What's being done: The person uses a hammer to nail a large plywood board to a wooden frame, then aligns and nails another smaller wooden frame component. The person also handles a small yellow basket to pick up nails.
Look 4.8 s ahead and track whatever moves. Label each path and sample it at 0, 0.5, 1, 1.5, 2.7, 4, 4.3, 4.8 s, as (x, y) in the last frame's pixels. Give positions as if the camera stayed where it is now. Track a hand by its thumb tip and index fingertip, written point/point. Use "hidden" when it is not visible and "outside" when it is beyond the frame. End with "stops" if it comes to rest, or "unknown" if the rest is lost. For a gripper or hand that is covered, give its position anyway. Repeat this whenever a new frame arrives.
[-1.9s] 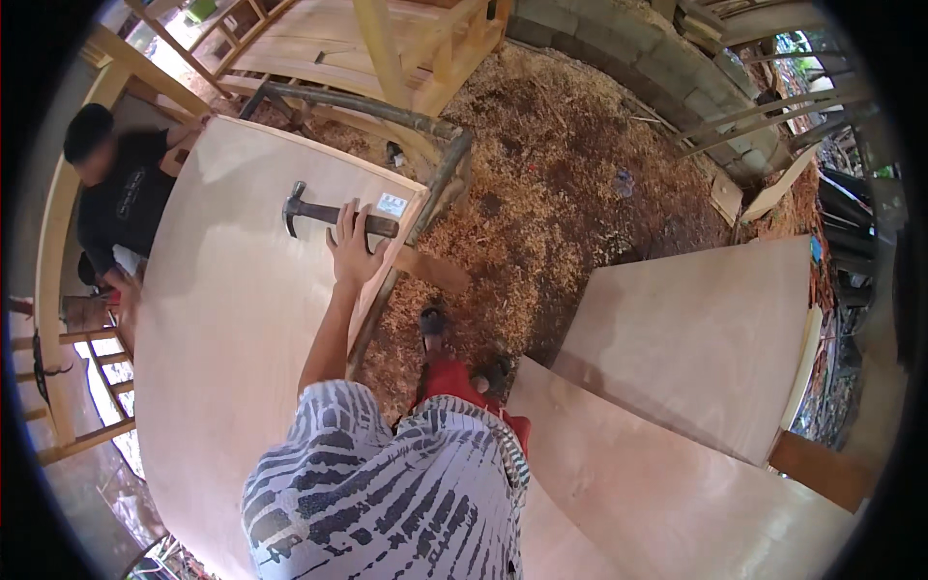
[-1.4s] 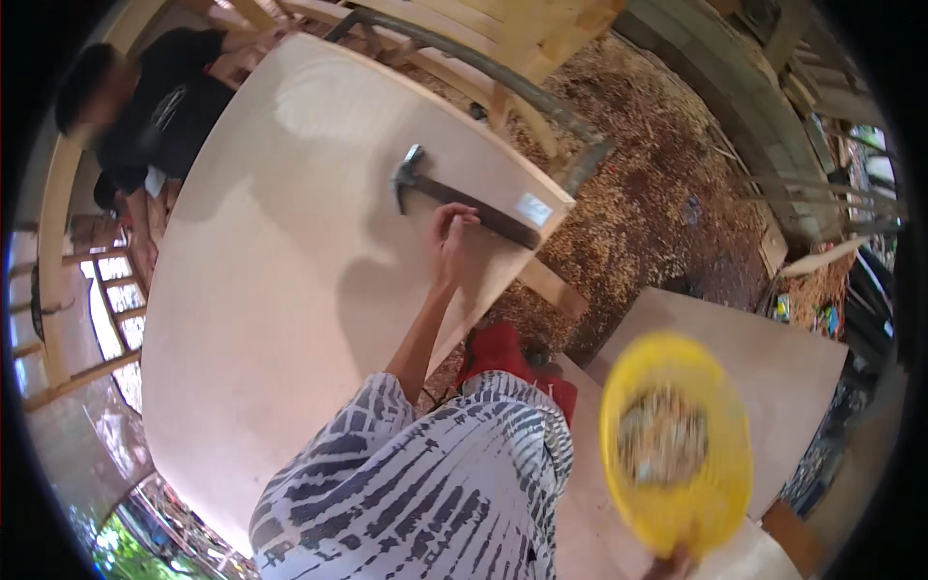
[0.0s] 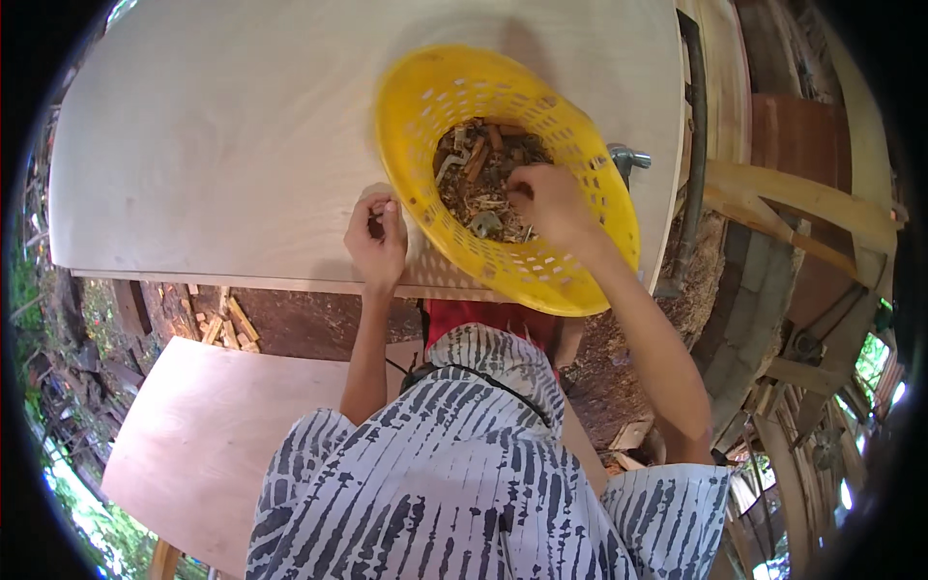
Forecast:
claw hammer with wooden handle: (624, 174) (624, 174) (624, 174) (624, 174) (664, 333) (614, 354) (626, 362) (649, 332)
yellow plastic basket of nails: (503, 180) (503, 180) (534, 170) (540, 155) stops
left hand: (390, 201)/(389, 197) (391, 206)/(388, 201) (526, 256)/(550, 245) (681, 327)/(686, 315) (682, 248)/(692, 242) (692, 272)/(700, 271) (686, 267)/(697, 265) (683, 269)/(695, 267)
right hand: (517, 198)/(517, 192) (548, 187)/(539, 178) (670, 261)/(678, 259) (698, 311)/(696, 316) (691, 323)/(685, 329) (676, 341)/(674, 337) (679, 347)/(670, 348) (687, 341)/(691, 337)

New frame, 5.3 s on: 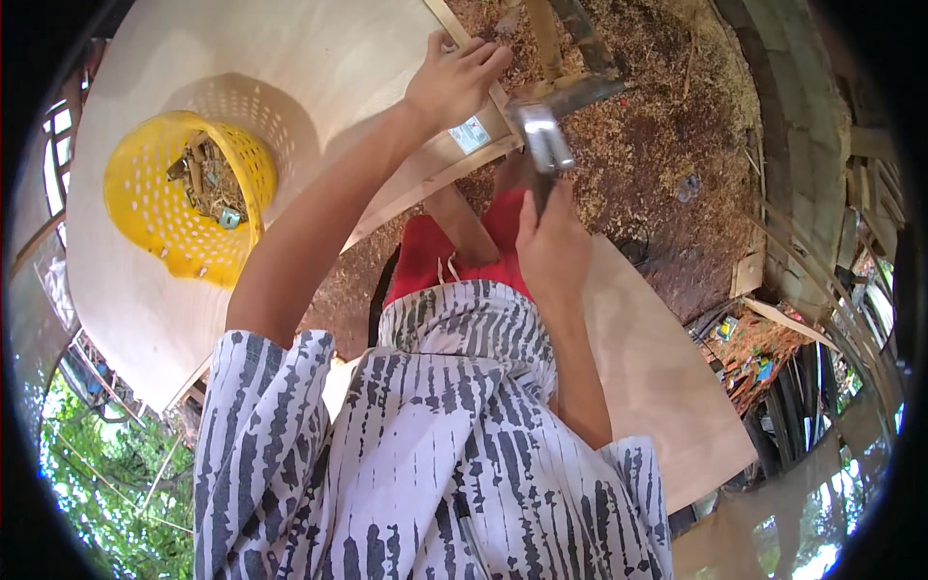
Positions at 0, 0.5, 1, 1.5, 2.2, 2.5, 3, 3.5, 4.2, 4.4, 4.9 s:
claw hammer with wooden handle: (547, 186) (551, 198) (584, 240) (580, 239) (505, 216) (505, 218) (493, 205) (492, 222) (578, 202) (582, 92) outside
left hand: (482, 79)/(501, 58) (489, 122)/(493, 115) (477, 127)/(482, 116) (470, 128)/(477, 120) (464, 137)/(469, 129) (457, 134)/(470, 122) (444, 115)/(458, 84) (435, 129)/(448, 93) (447, 105)/(380, 22) outside outside
right hand: (527, 197)/(557, 180) (535, 209)/(562, 191) (568, 227)/(568, 230) (566, 235)/(572, 232) (502, 227)/(527, 197) (502, 232)/(529, 205) (496, 221)/(519, 200) (487, 229)/(511, 213) (576, 185)/(574, 194) (577, 89)/(572, 101) outside

